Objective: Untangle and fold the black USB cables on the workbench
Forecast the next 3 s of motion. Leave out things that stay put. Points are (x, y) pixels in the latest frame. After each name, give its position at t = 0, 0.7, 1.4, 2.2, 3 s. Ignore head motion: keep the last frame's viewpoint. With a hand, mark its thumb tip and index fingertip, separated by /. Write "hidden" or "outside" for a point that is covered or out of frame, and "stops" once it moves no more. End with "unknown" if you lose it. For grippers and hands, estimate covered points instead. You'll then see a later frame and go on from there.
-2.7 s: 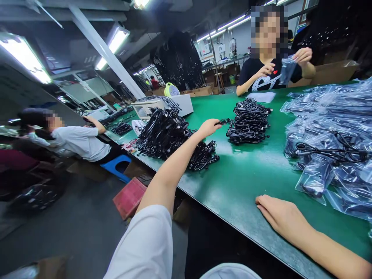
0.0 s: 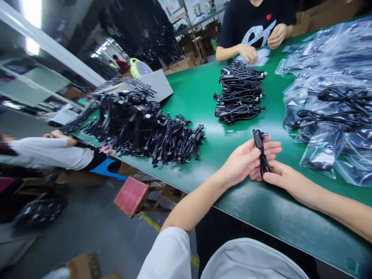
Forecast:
bundled black USB cable: (262, 155) (263, 157) (262, 156) (291, 141) (252, 98)
left hand: (263, 149)/(270, 140) (254, 149)/(245, 147) (255, 150)/(246, 145) (284, 187)/(276, 173) (280, 177)/(281, 178)
right hand: (259, 172)/(254, 172) (259, 170)/(268, 176) (259, 171)/(269, 176) (283, 136)/(280, 139) (252, 102)/(252, 107)

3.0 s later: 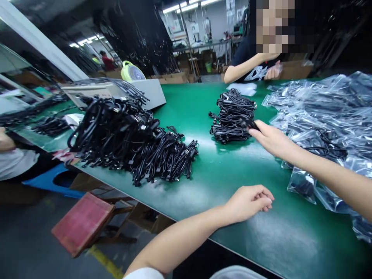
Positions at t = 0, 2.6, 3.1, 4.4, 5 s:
bundled black USB cable: (250, 126) hidden (264, 173) (275, 224) (266, 196)

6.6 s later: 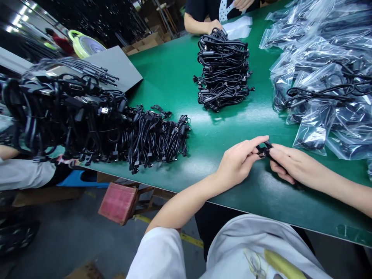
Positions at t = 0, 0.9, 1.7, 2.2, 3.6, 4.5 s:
bundled black USB cable: (271, 155) (262, 161) (271, 156) (272, 158) (288, 136) (286, 141)
left hand: (259, 156)/(269, 140) (250, 145)/(257, 150) (261, 145)/(268, 142) (262, 144)/(268, 144) (284, 175)/(272, 169) (290, 183)/(281, 163)
right hand: (268, 148)/(275, 163) (265, 173)/(273, 175) (262, 157)/(261, 165) (263, 158)/(259, 165) (290, 126)/(286, 129) (288, 129)/(283, 131)

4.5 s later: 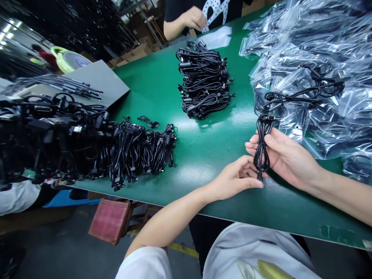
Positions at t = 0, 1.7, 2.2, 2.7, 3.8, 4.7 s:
bundled black USB cable: (262, 146) outside (248, 237) (256, 249) outside (297, 148)
bundled black USB cable: (289, 98) (289, 98) (289, 98) (289, 98) (289, 98) (256, 169)
left hand: (268, 188)/(261, 168) outside (211, 243)/(219, 248) (220, 247)/(223, 251) (259, 167)/(260, 163) (240, 156)/(239, 143)

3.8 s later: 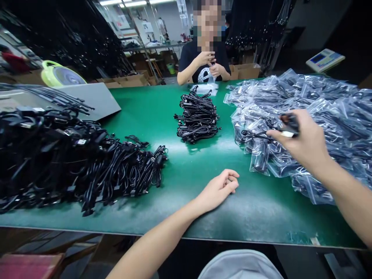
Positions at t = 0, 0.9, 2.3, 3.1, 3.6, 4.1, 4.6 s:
bundled black USB cable: (290, 125) (261, 167) (247, 171) (258, 159) (253, 169) (248, 186) (244, 196)
bundled black USB cable: (257, 136) (237, 187) (239, 178) (247, 163) (241, 173) (229, 180) (230, 183)
left hand: (239, 182)/(240, 180) (226, 173)/(225, 163) (225, 167)/(223, 158) (236, 178)/(238, 177) (229, 170)/(229, 167) (219, 166)/(229, 166) (227, 180)/(231, 177)
right hand: (264, 136)/(269, 129) (244, 169)/(242, 175) (233, 176)/(231, 178) (240, 159)/(238, 160) (239, 170)/(237, 182) (234, 189)/(245, 198) (242, 187)/(241, 191)

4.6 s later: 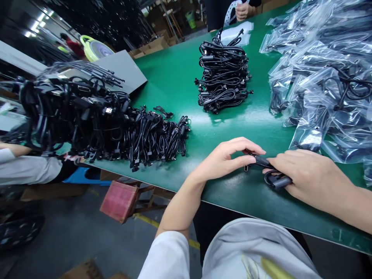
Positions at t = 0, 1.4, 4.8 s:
bundled black USB cable: (278, 181) outside hidden
bundled black USB cable: (260, 162) (267, 140) hidden
left hand: (259, 160)/(265, 158) (262, 149)/(272, 151) unknown
right hand: (277, 169)/(273, 174) (329, 116)/(322, 109) unknown

